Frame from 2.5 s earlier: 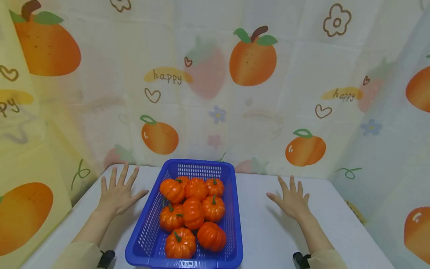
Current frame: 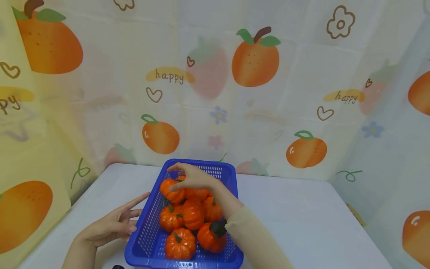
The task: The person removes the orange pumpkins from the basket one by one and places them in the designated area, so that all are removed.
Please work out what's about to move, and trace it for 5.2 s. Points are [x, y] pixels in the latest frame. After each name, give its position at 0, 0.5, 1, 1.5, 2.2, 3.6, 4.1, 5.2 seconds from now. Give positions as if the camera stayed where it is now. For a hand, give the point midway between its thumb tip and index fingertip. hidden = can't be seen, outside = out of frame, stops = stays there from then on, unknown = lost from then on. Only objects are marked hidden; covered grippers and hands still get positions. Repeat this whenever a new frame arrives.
small orange pumpkin: [172, 191] [171, 189] [171, 188] [180, 177] [215, 156] [257, 179] [257, 184] [257, 184]
right hand: [165, 179] [164, 188] [166, 187] [174, 173] [214, 152] [258, 177] [258, 183] [266, 176]

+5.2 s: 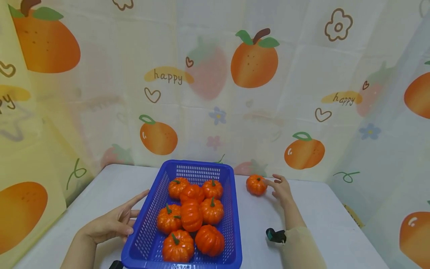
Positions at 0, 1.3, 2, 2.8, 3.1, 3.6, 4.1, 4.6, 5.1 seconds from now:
small orange pumpkin: [191, 215] [191, 215] [191, 215] [191, 215] [191, 220] [193, 221] [189, 215] [187, 204] [195, 188]
right hand: [264, 177] [226, 147] [181, 165] [178, 201] [181, 214] [184, 218] [180, 211] [180, 200] [191, 183]

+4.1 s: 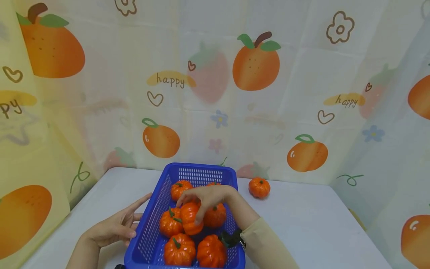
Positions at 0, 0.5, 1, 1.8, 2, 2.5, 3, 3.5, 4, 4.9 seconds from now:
small orange pumpkin: [191, 217] [189, 207] [197, 191] [228, 165] [237, 163] [262, 162] [281, 171] [288, 184] [285, 188] [285, 189]
right hand: [183, 214] [182, 203] [193, 186] [226, 163] [236, 161] [260, 162] [278, 172] [286, 185] [284, 189] [283, 187]

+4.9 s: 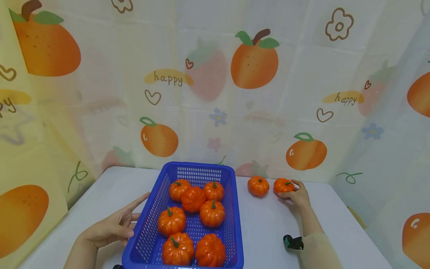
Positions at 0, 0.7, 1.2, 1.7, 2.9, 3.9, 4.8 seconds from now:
small orange pumpkin: [210, 250] [210, 250] [210, 250] [210, 250] [210, 250] [208, 232] [215, 194]
right hand: [282, 186] [285, 172] [262, 162] [223, 181] [199, 246] [203, 226] [213, 190]

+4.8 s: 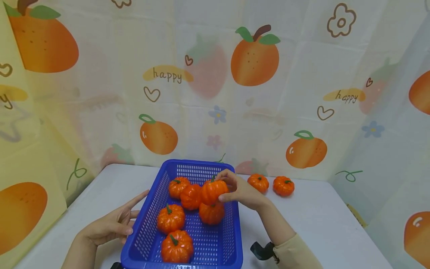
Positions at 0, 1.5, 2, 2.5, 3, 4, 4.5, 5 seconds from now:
small orange pumpkin: [214, 192] [279, 161] [305, 170] [313, 182] [311, 188] stops
right hand: [213, 188] [275, 160] [298, 167] [308, 181] [306, 187] [306, 186] [313, 181] [310, 163]

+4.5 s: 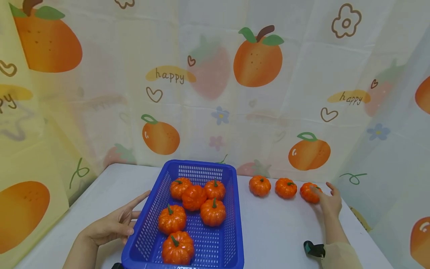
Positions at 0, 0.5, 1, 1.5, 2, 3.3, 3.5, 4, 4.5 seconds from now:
small orange pumpkin: [178, 248] [178, 248] [178, 248] [178, 248] [178, 248] [182, 248] [185, 249] [186, 249] [190, 234]
right hand: [316, 183] [313, 165] [283, 158] [246, 170] [207, 192] [178, 246] [182, 248] [184, 248] [184, 232]

